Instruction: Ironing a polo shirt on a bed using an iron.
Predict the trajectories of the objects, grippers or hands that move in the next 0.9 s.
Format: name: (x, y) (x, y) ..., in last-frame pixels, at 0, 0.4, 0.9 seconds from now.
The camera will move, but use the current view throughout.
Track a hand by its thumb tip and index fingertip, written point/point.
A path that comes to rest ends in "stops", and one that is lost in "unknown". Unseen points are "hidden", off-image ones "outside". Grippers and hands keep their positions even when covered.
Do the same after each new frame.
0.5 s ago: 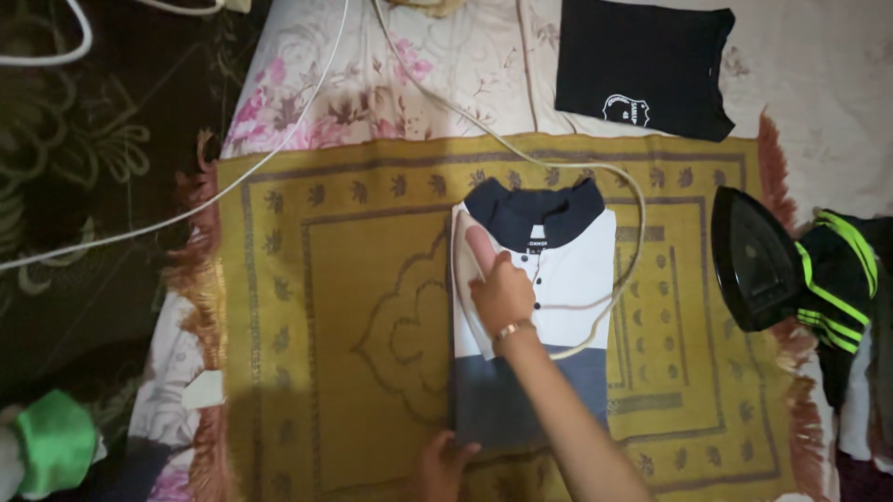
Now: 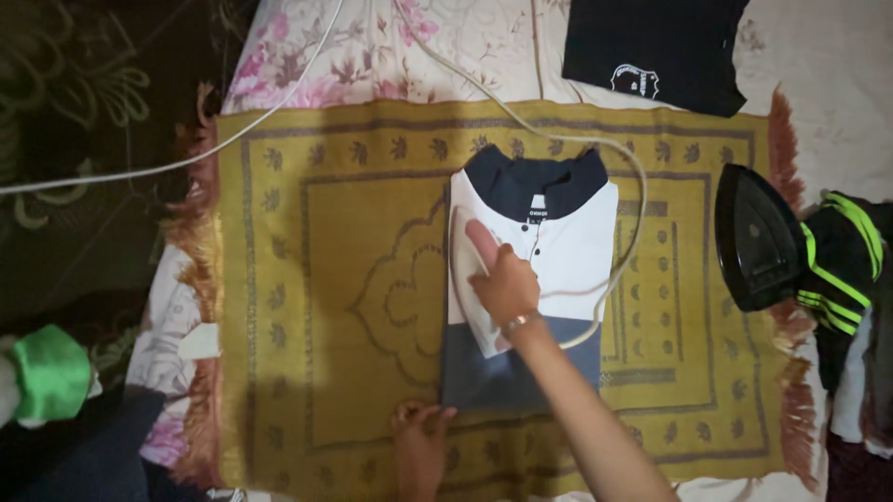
white and pink iron: (484, 279) (537, 360) (527, 401)
left hand: (450, 409)/(437, 418) (395, 429)/(393, 419) (436, 401)/(431, 386)
right hand: (474, 283)/(499, 265) (527, 380)/(540, 353) (540, 429)/(532, 395)

